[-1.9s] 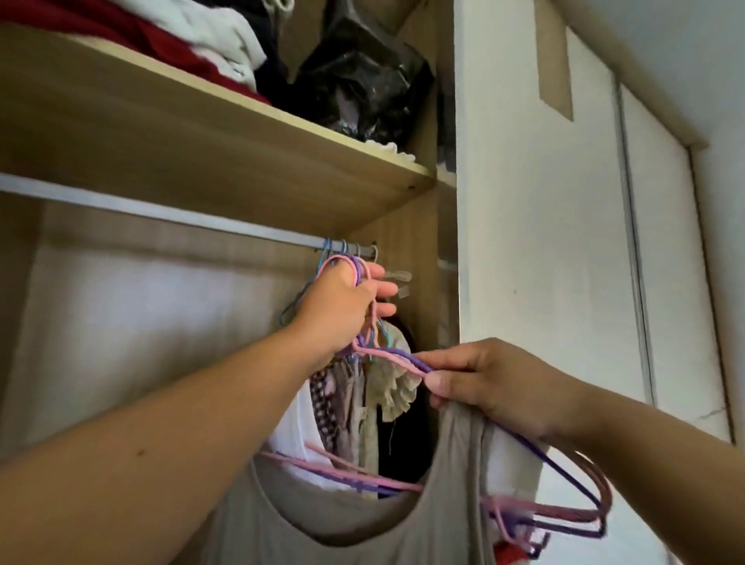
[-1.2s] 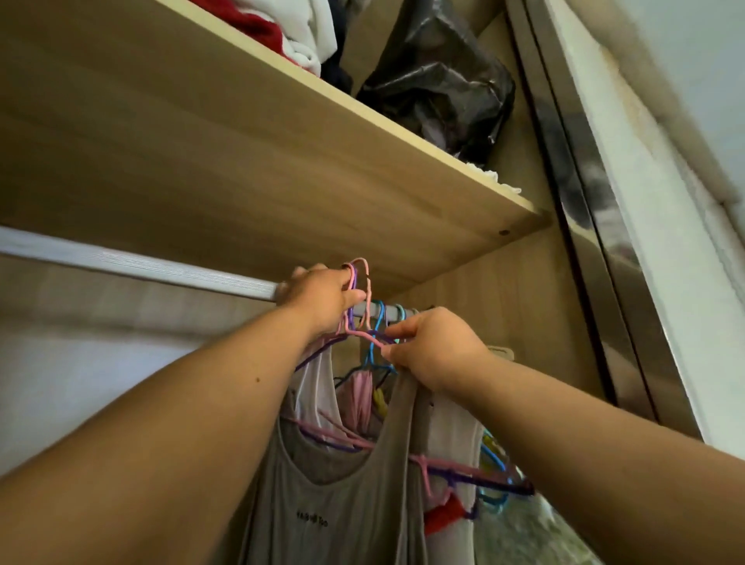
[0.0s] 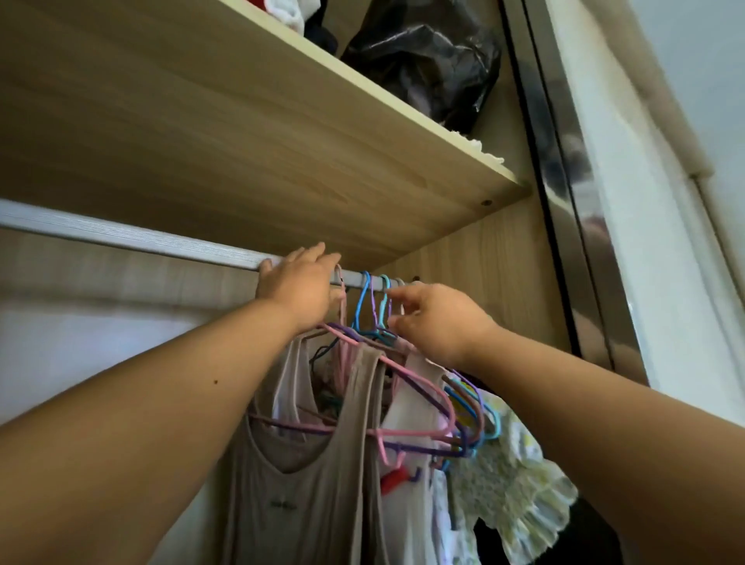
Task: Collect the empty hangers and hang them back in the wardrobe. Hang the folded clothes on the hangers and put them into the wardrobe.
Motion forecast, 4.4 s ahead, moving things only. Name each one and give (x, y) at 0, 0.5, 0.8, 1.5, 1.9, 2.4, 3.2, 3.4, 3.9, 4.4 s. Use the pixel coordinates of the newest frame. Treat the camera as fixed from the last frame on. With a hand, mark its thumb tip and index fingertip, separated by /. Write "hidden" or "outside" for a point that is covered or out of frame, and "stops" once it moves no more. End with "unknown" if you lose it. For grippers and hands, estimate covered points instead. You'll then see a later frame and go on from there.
bunch of tank tops on pink and purple hangers: (326, 472) (318, 494) stops
left hand: (346, 287)/(339, 248) outside unknown
right hand: (389, 316)/(380, 292) outside unknown

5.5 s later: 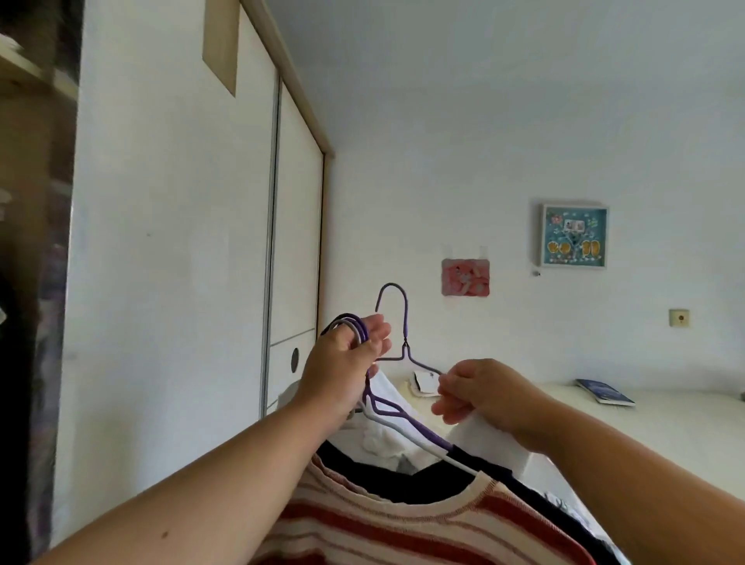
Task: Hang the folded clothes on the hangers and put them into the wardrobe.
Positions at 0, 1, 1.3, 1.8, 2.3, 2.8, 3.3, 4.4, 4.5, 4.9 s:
bunch of hangered tops with red-striped shirt: (407, 518) outside outside outside outside outside outside outside hidden hidden
left hand: (376, 338)/(387, 318) outside outside outside outside outside outside outside/(266, 470) outside/(339, 533) unknown
right hand: (438, 378)/(436, 399) outside outside outside outside outside outside outside/(267, 463) outside/(341, 533) unknown

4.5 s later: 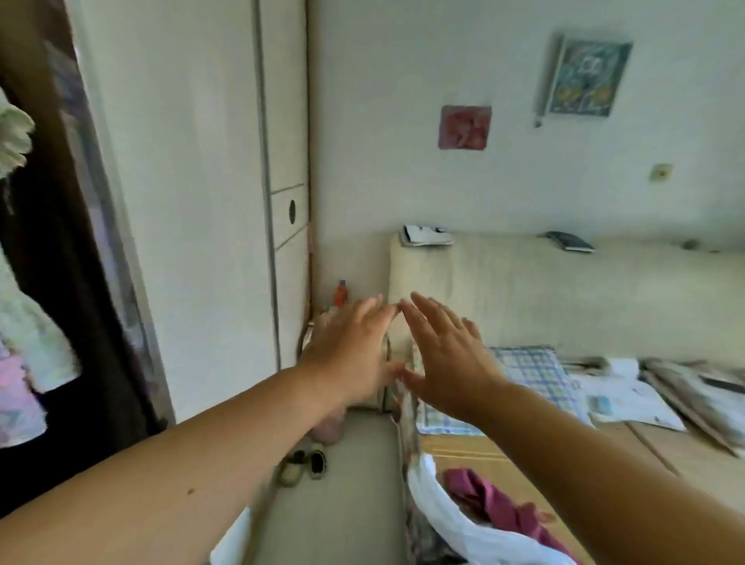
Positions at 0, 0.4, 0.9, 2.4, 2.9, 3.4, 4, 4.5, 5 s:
bunch of hangered white, magenta and plaid shirts: (489, 524) (489, 524) (489, 524) outside outside outside (423, 556) (368, 528) (336, 482)
left hand: (410, 359)/(398, 293) outside/(609, 547) outside outside outside (599, 473)/(568, 454) (395, 340)/(402, 322) (254, 316)/(275, 287) (178, 326)/(190, 340)
right hand: (390, 363)/(401, 291) outside outside outside outside outside (470, 544)/(469, 482) (370, 487)/(378, 468) (331, 465)/(329, 435)

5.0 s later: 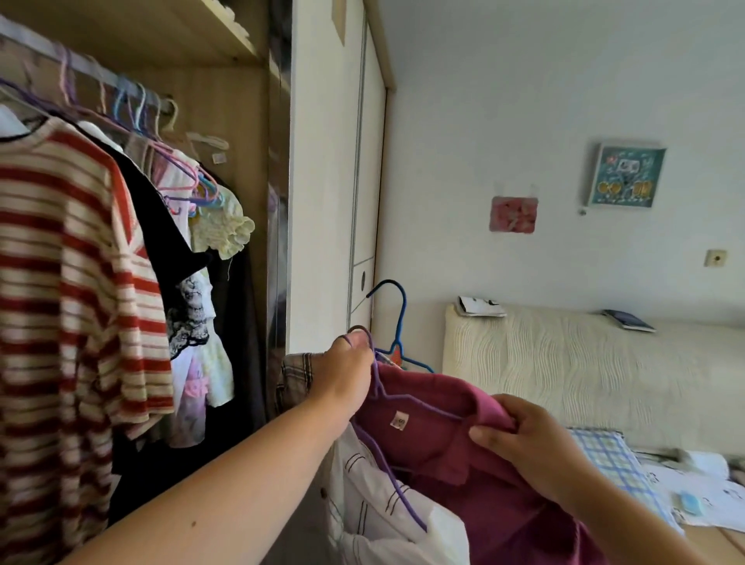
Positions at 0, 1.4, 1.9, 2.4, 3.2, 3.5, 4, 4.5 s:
bunch of hangered white, magenta and plaid shirts: (431, 489) (443, 482) (438, 491) (357, 443) (95, 255) outside outside outside
left hand: (364, 348)/(375, 356) (364, 301)/(364, 284) (338, 286)/(357, 275) (264, 149)/(293, 158) (28, 19)/outside outside outside outside
right hand: (465, 435)/(466, 414) (460, 380)/(456, 382) (463, 350)/(438, 364) (366, 352)/(333, 264) (104, 156)/(85, 122) outside outside outside

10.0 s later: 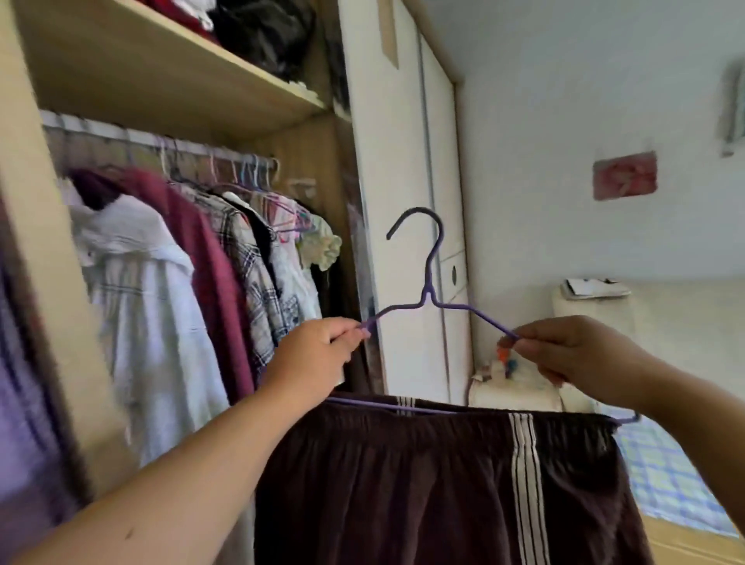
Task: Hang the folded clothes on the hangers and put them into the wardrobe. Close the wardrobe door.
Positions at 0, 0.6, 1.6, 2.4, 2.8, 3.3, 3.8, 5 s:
dark shorts on purple hanger: (442, 483) (314, 343) (79, 269) (133, 354) stops
white sliding wardrobe door: (402, 256) (402, 256) (402, 256) (402, 256) (402, 256) (402, 256) (400, 189) (337, 190)
left hand: (359, 326)/(372, 337) (208, 232)/(203, 211) (21, 78)/outside (14, 98)/outside (236, 195)/(217, 127) (366, 236)/(348, 203) (361, 241)/(341, 224) (269, 261)/(256, 236)
right hand: (513, 342)/(501, 353) (341, 231)/(342, 236) (64, 161)/(65, 147) (48, 166)/(59, 127) (244, 198)/(238, 158) (360, 206)/(363, 177) (351, 218)/(354, 186) (267, 235)/(256, 199)

